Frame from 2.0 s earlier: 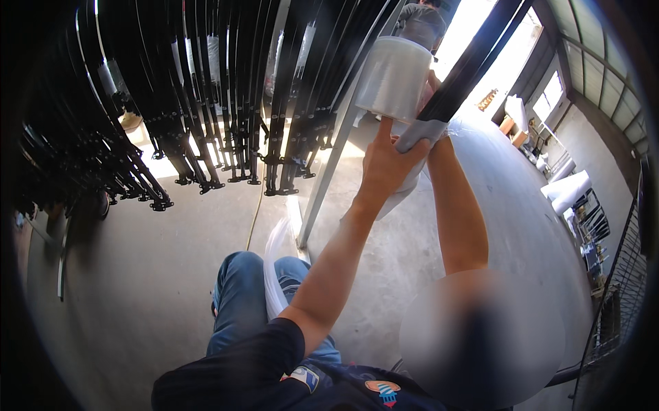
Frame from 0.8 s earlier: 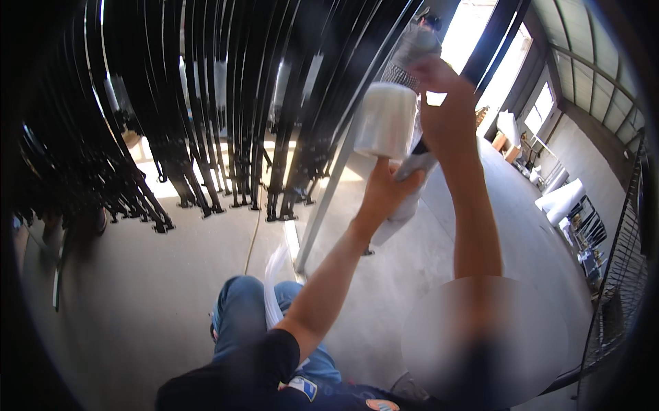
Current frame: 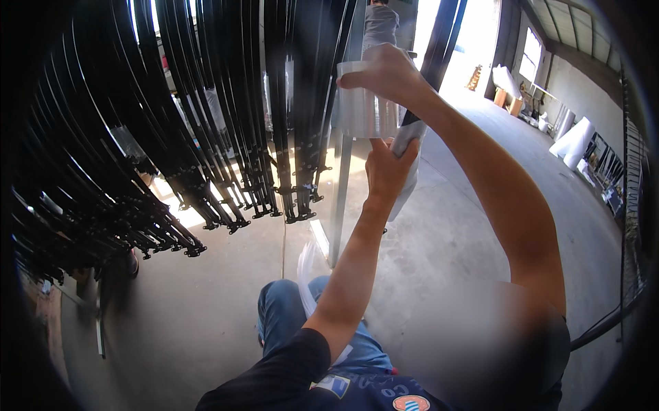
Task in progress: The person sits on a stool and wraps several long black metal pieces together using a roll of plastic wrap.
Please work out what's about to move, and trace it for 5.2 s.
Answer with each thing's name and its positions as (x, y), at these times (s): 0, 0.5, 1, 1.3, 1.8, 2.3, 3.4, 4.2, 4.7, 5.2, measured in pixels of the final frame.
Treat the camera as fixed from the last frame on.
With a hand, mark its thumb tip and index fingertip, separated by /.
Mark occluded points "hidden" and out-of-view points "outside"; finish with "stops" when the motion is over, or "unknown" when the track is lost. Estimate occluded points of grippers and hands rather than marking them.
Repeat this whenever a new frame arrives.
roll of clear plastic wrap: (367, 101) (351, 93) (489, 188) (451, 161) (363, 118) (420, 140) (414, 138) (411, 125) (367, 115) (366, 118)
bundle of long black metal pieces with white foam end: (414, 118) (411, 117) (390, 114) (386, 113) (391, 117) (391, 117) (397, 120) (382, 121) (405, 120) (407, 120)
left hand: (415, 141)/(384, 131) (413, 146)/(390, 136) (393, 141)/(391, 137) (386, 141)/(385, 143) (393, 146)/(391, 143) (396, 145)/(393, 137) (400, 142)/(397, 138) (383, 144)/(388, 144) (410, 142)/(410, 150) (408, 144)/(402, 151)
right hand: (342, 82)/(365, 80) (345, 71)/(362, 66) (516, 162)/(499, 152) (453, 137)/(458, 144) (382, 99)/(378, 101) (428, 124)/(421, 112) (406, 123)/(398, 113) (414, 115)/(404, 111) (386, 129)/(374, 124) (383, 135)/(372, 130)

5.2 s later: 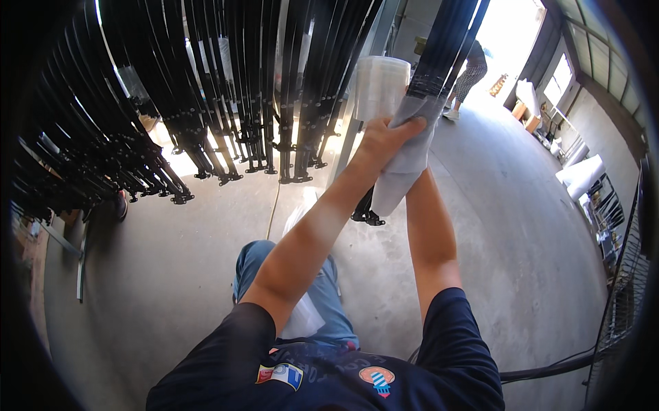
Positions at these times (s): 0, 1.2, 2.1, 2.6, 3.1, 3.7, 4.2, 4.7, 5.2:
roll of clear plastic wrap: (381, 89) (360, 99) (385, 146) (445, 185) (461, 182) (444, 153) (354, 106) (339, 127) (334, 127)
bundle of long black metal pieces with white foam end: (424, 98) (423, 96) (410, 86) (416, 101) (438, 106) (413, 112) (406, 107) stops
left hand: (420, 122)/(412, 130) (354, 111)/(361, 111) (392, 190)/(348, 135) (439, 221)/(416, 160) (428, 177)/(416, 140) (418, 132)/(418, 131) (380, 129)/(377, 117) (337, 158)/(334, 135) (354, 138)/(322, 110)
right hand: (395, 109)/(385, 102) (407, 122)/(410, 106) (383, 111)/(390, 97) (445, 146)/(429, 119) (484, 200)/(470, 165) (469, 148)/(449, 135) (367, 120)/(363, 114) (357, 121)/(355, 116) (406, 130)/(382, 114)

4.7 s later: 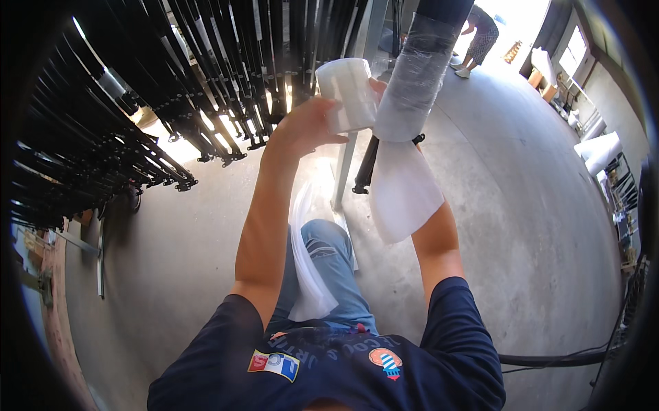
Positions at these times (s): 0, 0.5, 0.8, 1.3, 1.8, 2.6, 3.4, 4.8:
roll of clear plastic wrap: (346, 95) (338, 95) (350, 114) (345, 121) (343, 134) (313, 136) (418, 153) (397, 143)
bundle of long black metal pieces with white foam end: (419, 70) (413, 68) (422, 64) (411, 67) (430, 79) (396, 75) (373, 74) (360, 73)
left hand: (345, 129)/(341, 103) (361, 106)/(325, 77) (349, 125)/(354, 100) (382, 155)/(328, 100) (357, 176)/(337, 113) (300, 169)/(293, 122) (411, 190)/(393, 122) (361, 122)/(349, 113)
right hand: (367, 88)/(364, 82) (420, 95)/(392, 78) (412, 102)/(395, 87) (398, 97)/(384, 82) (458, 165)/(429, 140) (403, 114)/(416, 105) (340, 166)/(348, 126) (427, 160)/(423, 136)

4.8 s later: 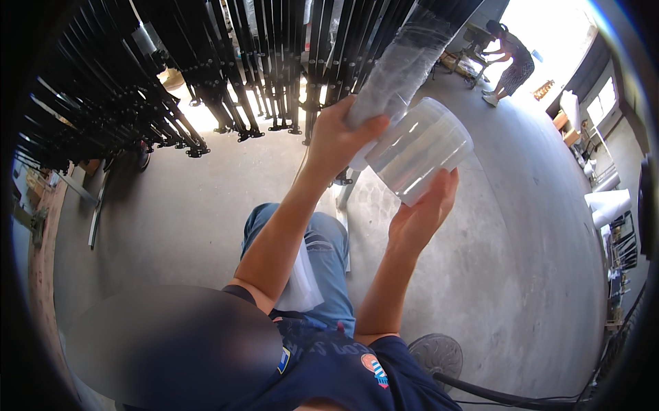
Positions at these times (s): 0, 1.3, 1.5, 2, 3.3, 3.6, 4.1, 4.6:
roll of clear plastic wrap: (419, 151) (437, 119) (447, 131) (466, 127) (383, 118) (381, 110) (375, 109) (367, 106)
bundle of long black metal pieces with white foam end: (396, 74) (407, 80) (417, 83) (450, 97) stops
left hand: (388, 123)/(376, 112) (389, 159)/(361, 96) (409, 155)/(368, 96) (390, 165)/(373, 115) (409, 145)/(394, 103) (366, 139)/(370, 107) (355, 115)/(373, 92) (325, 105)/(358, 92)
right hand: (445, 173)/(445, 150) (423, 120)/(447, 104) (435, 134)/(463, 125) (454, 127)/(487, 118) (369, 144)/(459, 111) (357, 133)/(449, 99) (369, 142)/(426, 93) (380, 207)/(399, 182)

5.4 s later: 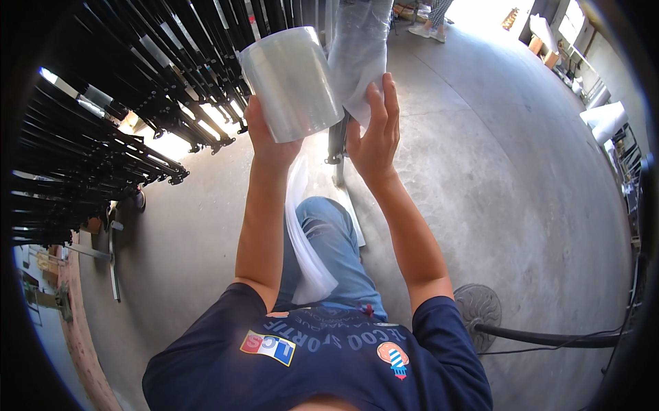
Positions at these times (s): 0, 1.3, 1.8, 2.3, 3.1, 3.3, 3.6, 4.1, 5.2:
roll of clear plastic wrap: (291, 84) (337, 103) (390, 83) (374, 95) (376, 92) (381, 88) (419, 97) (342, 44) (260, 67)
bundle of long black metal pieces with white foam end: (360, 43) (324, 21) (338, 27) (305, 25) (310, 27) (323, 25) (327, 29) (347, 20) (324, 27)
left hand: (242, 97)/(283, 71) (357, 132)/(304, 86) (411, 110)/(328, 72) (333, 130)/(326, 81) (346, 113)/(323, 61) (347, 103)/(311, 61) (351, 98)/(316, 63) (370, 102)/(339, 71) (258, 61)/(262, 51)
right hand: (360, 116)/(372, 86) (336, 91)/(344, 73) (407, 109)/(384, 77) (379, 121)/(373, 85) (418, 88)/(388, 67) (411, 82)/(391, 61) (417, 91)/(445, 48) (359, 41)/(375, 35) (333, 87)/(332, 54)

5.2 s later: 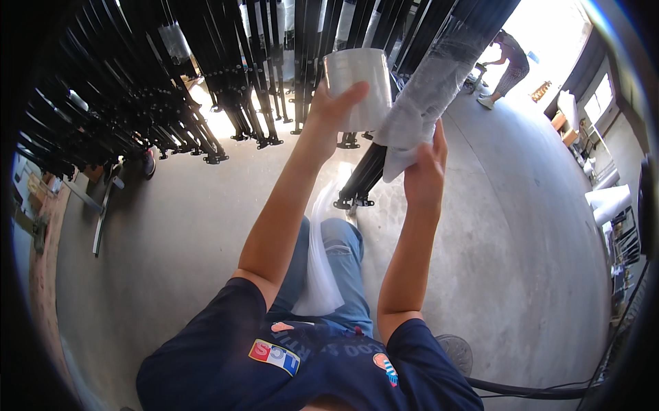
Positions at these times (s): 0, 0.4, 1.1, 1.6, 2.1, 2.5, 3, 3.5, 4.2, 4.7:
roll of clear plastic wrap: (357, 89) (306, 140) (435, 226) (468, 241) (455, 198) (442, 165) (489, 157) (419, 124) (357, 105) (444, 142)
bundle of long black metal pieces with white foam end: (435, 84) (423, 84) (453, 103) (455, 104) (448, 102) (437, 95) (447, 96) (437, 98) (460, 103) (455, 99)
left hand: (365, 85)/(358, 75) (320, 169)/(296, 115) (427, 241)/(436, 189) (438, 146)/(441, 129) (406, 190)/(410, 141) (412, 176)/(408, 91) (421, 154)/(416, 151) (425, 134)/(400, 87) (431, 141)/(425, 121) (424, 135)/(419, 115)
right hand: (422, 134)/(419, 103) (400, 122)/(408, 100) (466, 251)/(445, 192) (498, 243)/(477, 196) (420, 114)/(394, 106) (478, 166)/(446, 134) (518, 153)/(505, 137) (419, 107)/(416, 106) (393, 130)/(394, 105) (435, 136)/(424, 109)

